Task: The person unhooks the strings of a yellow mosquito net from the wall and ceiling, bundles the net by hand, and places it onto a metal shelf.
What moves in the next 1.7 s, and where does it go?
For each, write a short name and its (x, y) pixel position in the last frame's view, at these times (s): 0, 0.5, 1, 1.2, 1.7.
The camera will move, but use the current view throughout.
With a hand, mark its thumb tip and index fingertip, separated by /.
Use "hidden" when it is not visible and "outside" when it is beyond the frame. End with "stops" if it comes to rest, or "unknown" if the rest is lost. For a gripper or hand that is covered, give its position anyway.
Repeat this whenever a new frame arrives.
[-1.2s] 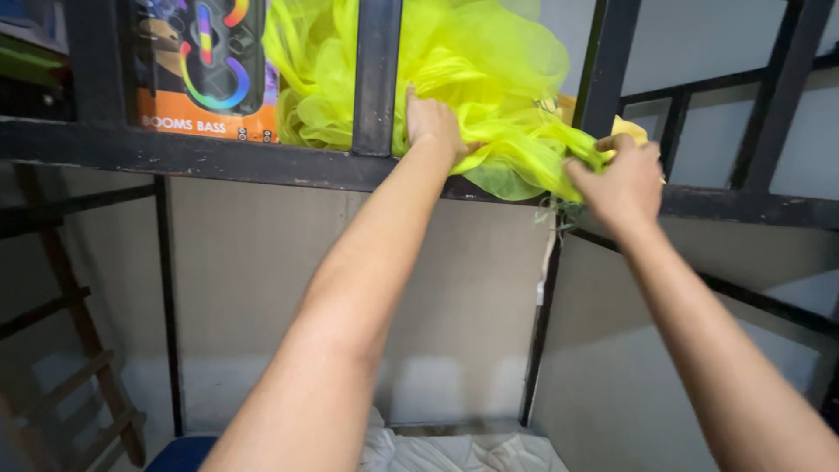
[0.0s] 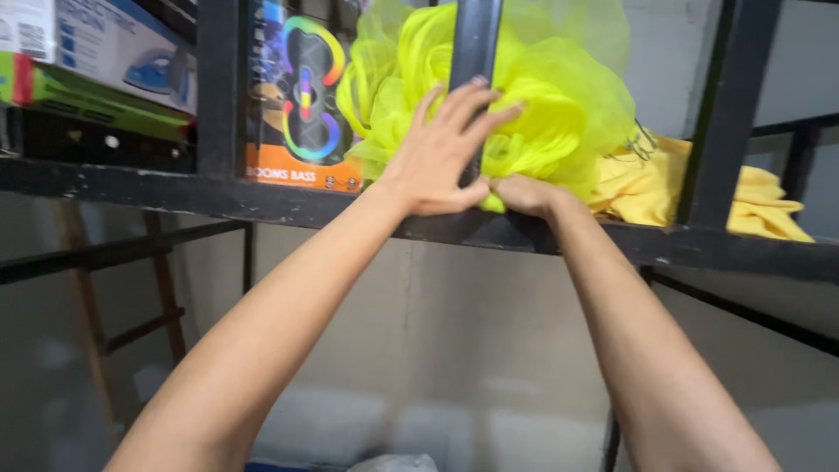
neon yellow mosquito net: (492, 102) (469, 111) (476, 101) (498, 100) (498, 100)
left hand: (481, 178)/(507, 104) (444, 109)/(435, 98) (477, 160)/(432, 142) (471, 173)/(417, 121) (519, 220)/(469, 143)
right hand: (485, 187)/(479, 182) (472, 194)/(472, 193) (574, 197)/(601, 166) (603, 219)/(650, 164) (691, 246)/(757, 185)

